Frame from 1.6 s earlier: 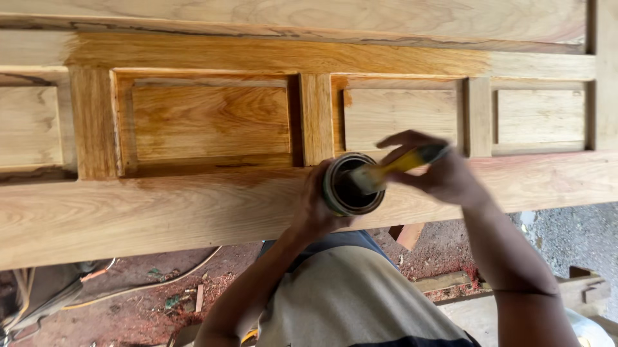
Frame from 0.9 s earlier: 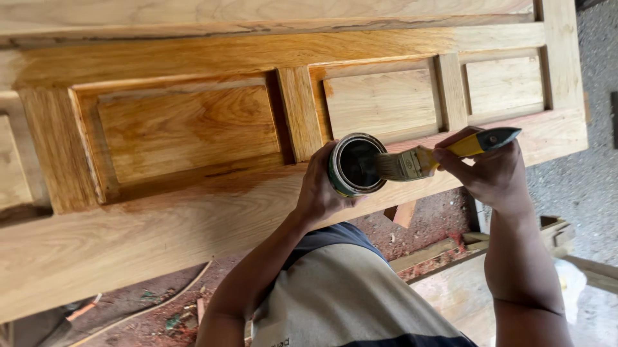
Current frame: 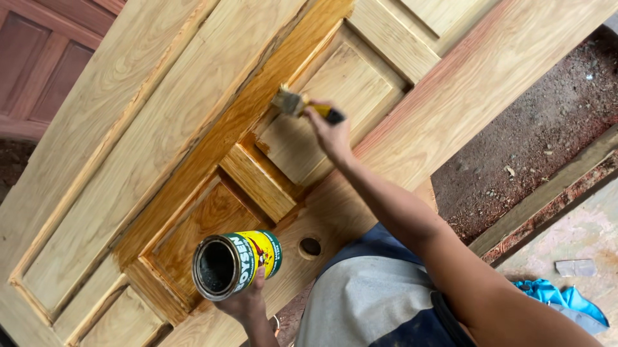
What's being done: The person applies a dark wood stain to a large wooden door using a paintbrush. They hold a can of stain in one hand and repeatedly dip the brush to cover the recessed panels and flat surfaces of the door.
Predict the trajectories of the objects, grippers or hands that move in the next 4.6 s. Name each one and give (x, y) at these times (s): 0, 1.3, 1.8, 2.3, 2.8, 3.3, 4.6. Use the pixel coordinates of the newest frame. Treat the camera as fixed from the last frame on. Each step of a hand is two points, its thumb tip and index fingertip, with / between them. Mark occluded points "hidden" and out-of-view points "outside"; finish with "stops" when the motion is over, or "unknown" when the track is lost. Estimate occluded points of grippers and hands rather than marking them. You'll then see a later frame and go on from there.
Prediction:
yellow and green stain can: (235, 264) (246, 267) (245, 269) (243, 269) (263, 257) (297, 229) (261, 244)
yellow-handled paintbrush: (307, 107) (356, 63) (268, 141) (253, 149) (274, 126) (341, 99) (295, 117)
left hand: (258, 269)/(203, 263) (275, 274)/(218, 267) (276, 276)/(226, 270) (283, 277)/(224, 274) (297, 269)/(243, 263) (326, 250)/(267, 225) (293, 255)/(236, 243)
right hand: (306, 111)/(308, 105) (355, 61)/(359, 64) (265, 149)/(269, 146) (255, 154)/(251, 156) (278, 133)/(269, 135) (339, 93)/(337, 93) (289, 122)/(292, 110)

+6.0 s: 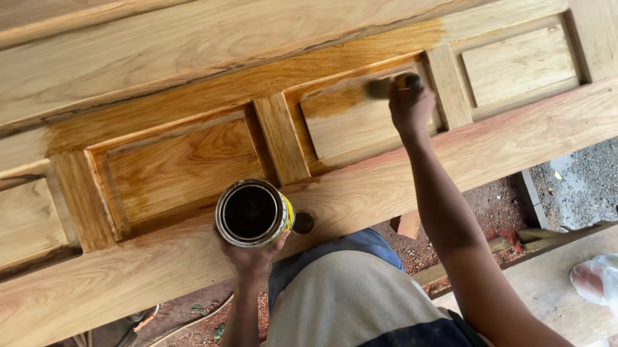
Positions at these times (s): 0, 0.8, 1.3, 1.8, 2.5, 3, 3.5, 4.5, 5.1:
yellow and green stain can: (253, 213) (290, 201) (345, 182) (361, 176) (303, 184) (276, 200) (276, 202) (279, 199) (284, 198)
yellow-handled paintbrush: (393, 86) (414, 80) (401, 138) (426, 156) (445, 75) (456, 65) (468, 71) (464, 116) (415, 142)
left hand: (292, 232)/(231, 209) (324, 224)/(271, 188) (358, 211)/(316, 165) (371, 207)/(335, 159) (332, 209)/(289, 174) (306, 222)/(250, 193) (305, 222)/(249, 194) (308, 218)/(254, 190) (312, 217)/(261, 188)
right hand: (394, 81)/(396, 80) (413, 82)/(418, 85) (396, 147)/(391, 134) (417, 154)/(419, 152) (444, 70)/(449, 65) (457, 62)/(456, 63) (464, 68)/(467, 67) (459, 112)/(464, 114) (411, 145)/(407, 145)

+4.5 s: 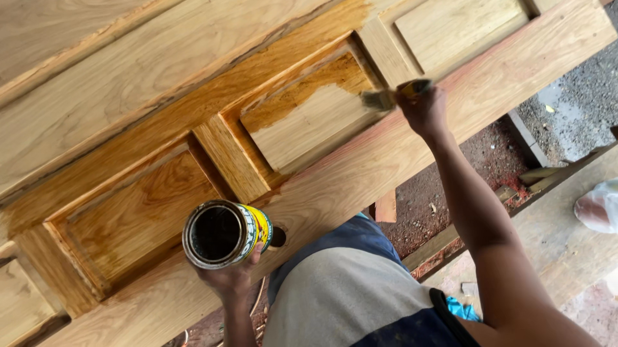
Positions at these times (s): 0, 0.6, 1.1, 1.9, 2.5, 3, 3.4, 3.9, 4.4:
yellow and green stain can: (224, 234) (229, 231) (244, 228) (301, 195) (296, 192) (224, 224) (211, 238) (210, 241) (206, 244)
yellow-handled paintbrush: (398, 94) (355, 134) (356, 113) (306, 184) (347, 172) (365, 125) (367, 128) (283, 170) (270, 167)
left hand: (259, 244)/(196, 232) (263, 242)/(203, 228) (278, 242)/(220, 226) (320, 218)/(272, 182) (317, 215)/(264, 182) (259, 255)/(206, 217) (256, 245)/(190, 230) (190, 302)/(196, 244) (177, 275)/(194, 240)
right hand: (391, 92)/(397, 91) (353, 139)/(348, 139) (362, 108)/(354, 109) (297, 192)/(294, 184) (334, 170)/(344, 170) (362, 124)/(360, 122) (366, 126)/(364, 126) (279, 170)/(276, 170) (273, 164)/(269, 165)

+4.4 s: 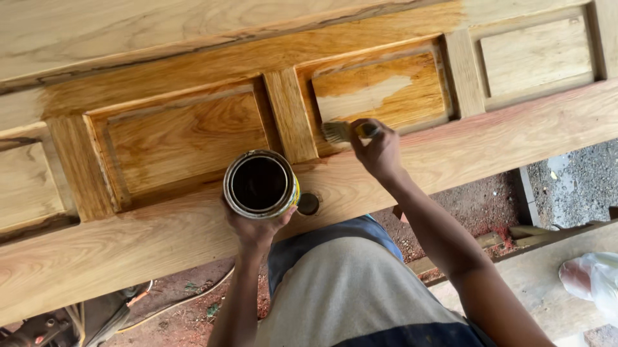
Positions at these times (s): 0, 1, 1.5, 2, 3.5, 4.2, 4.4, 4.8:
yellow and green stain can: (261, 184) (258, 191) (266, 183) (265, 187) (371, 167) (309, 166) (294, 171) (285, 176)
yellow-handled paintbrush: (350, 131) (355, 100) (361, 117) (358, 115) (448, 150) (434, 102) (392, 111) (384, 103)
left hand: (224, 204)/(252, 176) (290, 227)/(240, 182) (283, 218)/(248, 173) (299, 218)/(249, 178) (379, 196)/(346, 145) (331, 192)/(294, 160) (322, 201)/(276, 160) (313, 201)/(264, 167)
right hand: (352, 130)/(350, 129) (352, 99)/(352, 98) (358, 116)/(360, 114) (356, 117)/(355, 113) (439, 142)/(444, 140) (423, 108)/(424, 101) (394, 114)/(397, 109) (389, 102)/(388, 100)

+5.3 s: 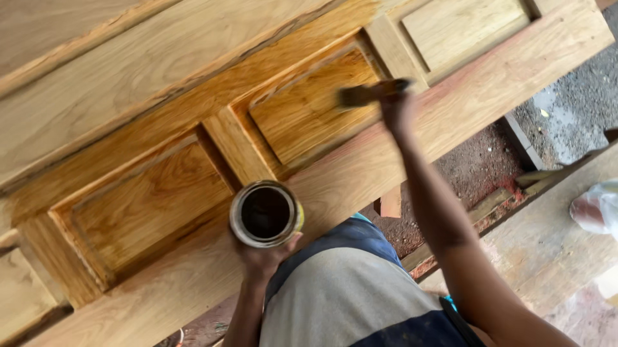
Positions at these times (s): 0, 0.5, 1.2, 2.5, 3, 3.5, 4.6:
yellow and green stain can: (266, 214) (327, 202) (319, 202) (246, 210) (234, 217) (228, 226) (234, 221)
yellow-handled paintbrush: (375, 92) (332, 194) (399, 181) (435, 114) (307, 186) (310, 178) (356, 126)
left hand: (298, 236)/(241, 214) (341, 226)/(300, 186) (338, 229)/(299, 186) (278, 228)/(219, 196) (266, 233)/(206, 211) (268, 240)/(199, 220) (275, 238)/(205, 227)
right hand: (374, 94)/(371, 93) (327, 206)/(319, 181) (393, 175)/(401, 171) (430, 110)/(435, 115) (308, 185)/(315, 184) (312, 181)/(317, 176) (361, 132)/(356, 129)

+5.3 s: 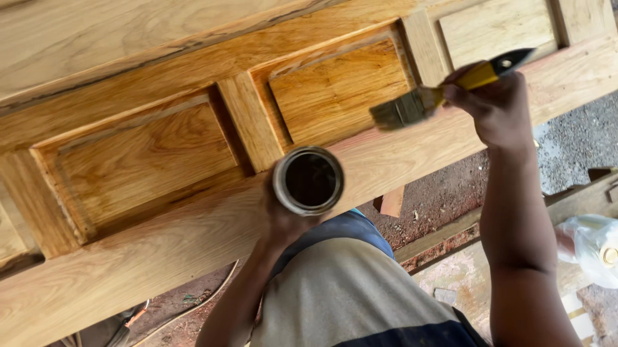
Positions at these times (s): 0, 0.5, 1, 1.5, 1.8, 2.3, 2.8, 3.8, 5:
yellow and green stain can: (308, 180) (360, 172) (365, 161) (287, 159) (265, 164) (254, 171) (293, 181) (305, 199) (339, 187)
yellow-handled paintbrush: (449, 91) (407, 152) (477, 137) (425, 90) (416, 92) (446, 89) (474, 89) (377, 143) (337, 186)
left hand: (331, 209)/(277, 167) (368, 204)/(334, 152) (373, 190)/(340, 139) (316, 181)/(264, 148) (302, 187)/(244, 152) (296, 190)/(234, 153) (317, 212)/(276, 175) (322, 228)/(285, 185) (342, 221)/(312, 167)
right hand: (439, 95)/(444, 87) (389, 160)/(397, 150) (471, 128)/(476, 126) (420, 83)/(432, 84) (411, 88)/(424, 90) (431, 82)/(438, 90) (465, 90)/(468, 88) (374, 139)/(384, 139) (332, 196)/(324, 181)

